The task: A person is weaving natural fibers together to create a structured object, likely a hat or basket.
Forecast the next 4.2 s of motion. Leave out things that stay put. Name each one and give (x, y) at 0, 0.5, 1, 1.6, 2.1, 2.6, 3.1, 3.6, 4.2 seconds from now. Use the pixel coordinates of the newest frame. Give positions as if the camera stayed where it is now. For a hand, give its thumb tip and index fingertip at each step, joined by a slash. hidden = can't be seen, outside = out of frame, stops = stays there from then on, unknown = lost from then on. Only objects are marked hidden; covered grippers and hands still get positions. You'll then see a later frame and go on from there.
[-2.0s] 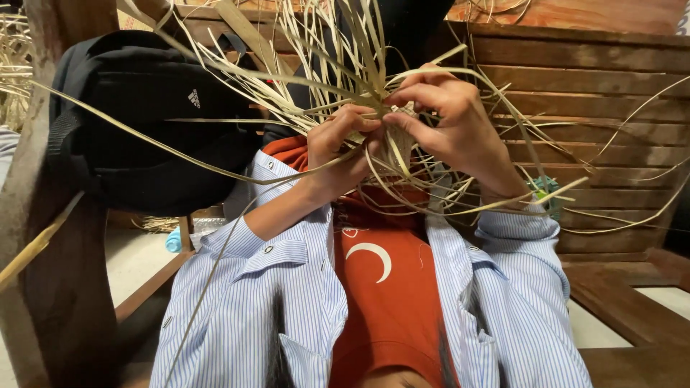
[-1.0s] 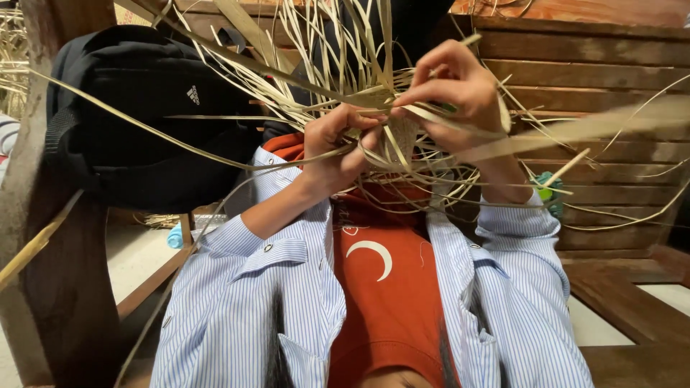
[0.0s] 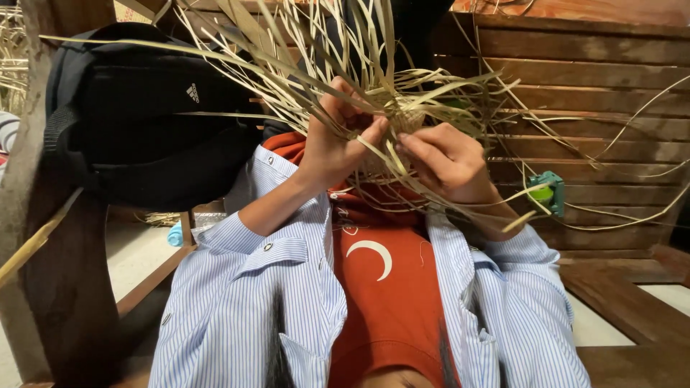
partly woven straw basket: (392, 127) (397, 129) (394, 125) (395, 124) (400, 127) (468, 122) (379, 110) (347, 109) (360, 107)
left hand: (391, 121)/(368, 110) (396, 132)/(377, 113) (387, 128)/(369, 112) (386, 121)/(364, 90) (392, 127)/(374, 96) (446, 134)/(484, 10) (389, 109)/(379, 64) (315, 60)/(302, 48) (337, 125)/(325, 127)
right hand: (409, 149)/(402, 137) (409, 111)/(407, 115) (401, 115)/(398, 100) (398, 146)/(407, 145) unknown

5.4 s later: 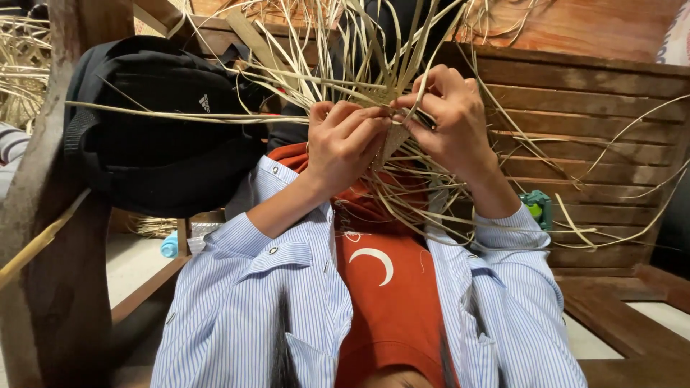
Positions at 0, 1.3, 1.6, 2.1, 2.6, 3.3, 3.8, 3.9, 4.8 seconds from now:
partly woven straw basket: (386, 121) (385, 126) (385, 130) (382, 131) (379, 130) (376, 132) (378, 128) (379, 129) (383, 124)
left hand: (389, 123)/(387, 121) (382, 124)/(376, 123) (381, 122)/(370, 126) (379, 124)/(368, 128) (376, 123)/(361, 127) (373, 124)/(362, 132) (363, 127)/(350, 110) (364, 130)/(355, 110) (386, 133)/(369, 122)
right hand: (397, 116)/(397, 100) (380, 116)/(375, 96) (392, 96)/(406, 86) (378, 115)/(385, 109) (381, 106)/(389, 102) (375, 145)/(374, 146) (388, 179)/(383, 176) (394, 166)/(385, 155) (382, 113)/(392, 105)

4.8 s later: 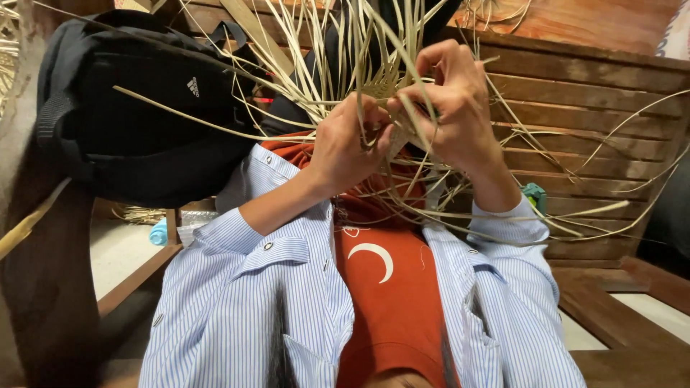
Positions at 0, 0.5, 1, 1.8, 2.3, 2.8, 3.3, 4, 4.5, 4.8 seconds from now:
partly woven straw basket: (388, 119) (390, 118) (390, 116) (401, 128) (399, 128) (403, 129) (390, 124) (393, 119) (390, 125) (390, 125)
left hand: (390, 128)/(374, 117) (392, 125)/(397, 128) (398, 129)/(397, 127) (400, 139)/(404, 122) (397, 118)/(389, 120) (395, 122)/(396, 117) (385, 117)/(380, 121) (385, 106)/(367, 95) (383, 109)/(355, 88) (387, 111)/(361, 93)
right hand: (388, 108)/(399, 99) (396, 127)/(402, 116) (393, 146)/(378, 134) (400, 99)/(392, 81) (393, 111)/(397, 94) (401, 104)/(398, 96) (406, 146)/(389, 144) (423, 205)/(414, 210) (403, 128)/(403, 118) (396, 142)/(398, 122)

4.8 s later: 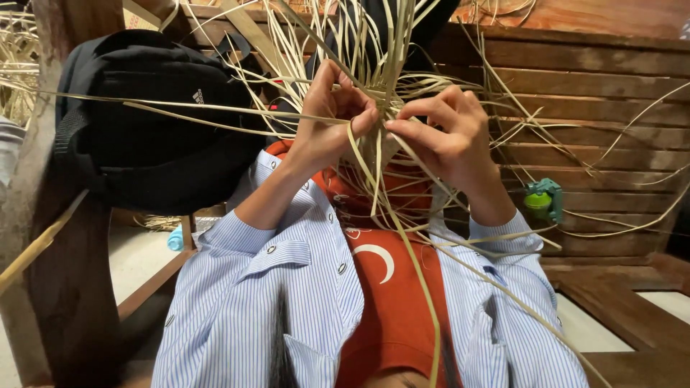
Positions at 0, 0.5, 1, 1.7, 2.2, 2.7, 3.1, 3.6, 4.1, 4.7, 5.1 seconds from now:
left hand: (376, 111)/(349, 95) (384, 120)/(359, 98) (374, 100)/(379, 97) (385, 113)/(391, 97) (385, 117)/(388, 100) (377, 106)/(373, 99) (376, 108)/(371, 103) (372, 114)/(372, 111) (361, 118)/(359, 113) (377, 120)/(361, 104) (381, 119)/(367, 99)
right hand: (386, 142)/(387, 122) (379, 105)/(385, 101) (437, 253)/(407, 237) (389, 131)/(392, 128) (391, 105)/(395, 105) (391, 112)/(379, 104) (387, 112)/(378, 102) (378, 105)/(381, 97) (385, 119)/(386, 115) (386, 142)/(382, 129) (393, 134)/(393, 134)

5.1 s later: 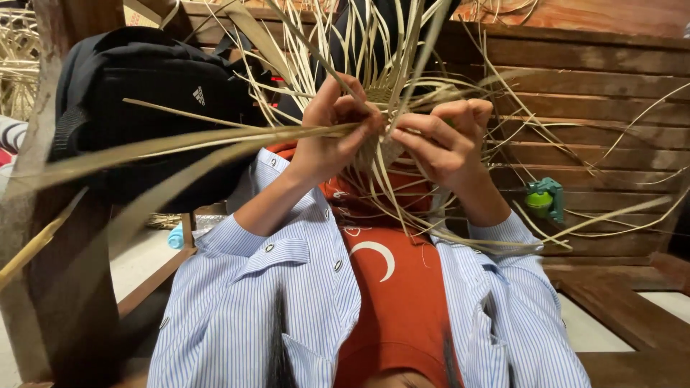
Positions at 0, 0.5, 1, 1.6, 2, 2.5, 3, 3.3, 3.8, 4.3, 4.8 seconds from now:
left hand: (384, 119)/(369, 99) (387, 136)/(374, 115) (386, 132)/(371, 111) (386, 136)/(371, 117) (388, 129)/(364, 109) (389, 123)/(369, 103) (384, 132)/(382, 128) (387, 131)/(391, 120) (387, 128)/(389, 124) (381, 125)/(374, 106) (387, 121)/(374, 97)
right hand: (396, 135)/(396, 134) (384, 114)/(389, 116) (389, 134)/(400, 120) (403, 134)/(398, 137) (396, 135)/(398, 131) (395, 143)/(398, 145) (392, 116)/(400, 120) (394, 123)/(398, 135) (390, 120)/(378, 107) unknown

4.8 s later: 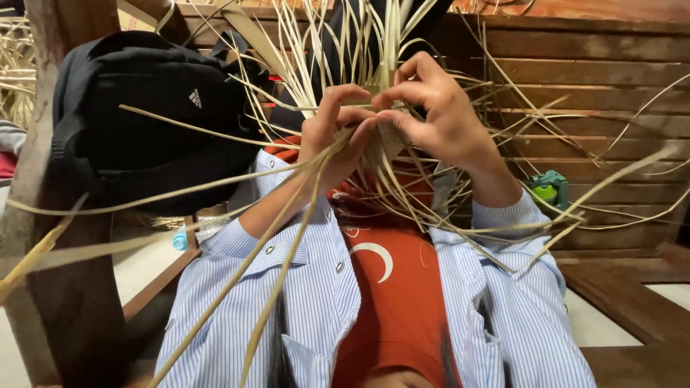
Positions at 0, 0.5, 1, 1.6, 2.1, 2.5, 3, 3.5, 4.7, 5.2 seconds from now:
partly woven straw basket: (384, 125) (374, 122) (378, 122) (374, 123) (376, 126) (367, 124) (370, 128) stops
left hand: (378, 122)/(364, 99) (369, 122)/(353, 92) (377, 120)/(354, 84) (374, 123)/(353, 93) (378, 136)/(359, 98) (367, 127)/(355, 104) (364, 123)/(349, 105) (365, 122)/(349, 98) (367, 124)/(342, 100) (368, 136)/(360, 106)
right hand: (380, 116)/(380, 98) (380, 134)/(383, 118) (384, 150)/(379, 129) (384, 149)/(383, 127) (367, 83)/(368, 83) (374, 133)/(395, 117) (384, 148)/(379, 137) (383, 142)/(375, 123) (382, 147)/(372, 128) (378, 121)/(374, 103)

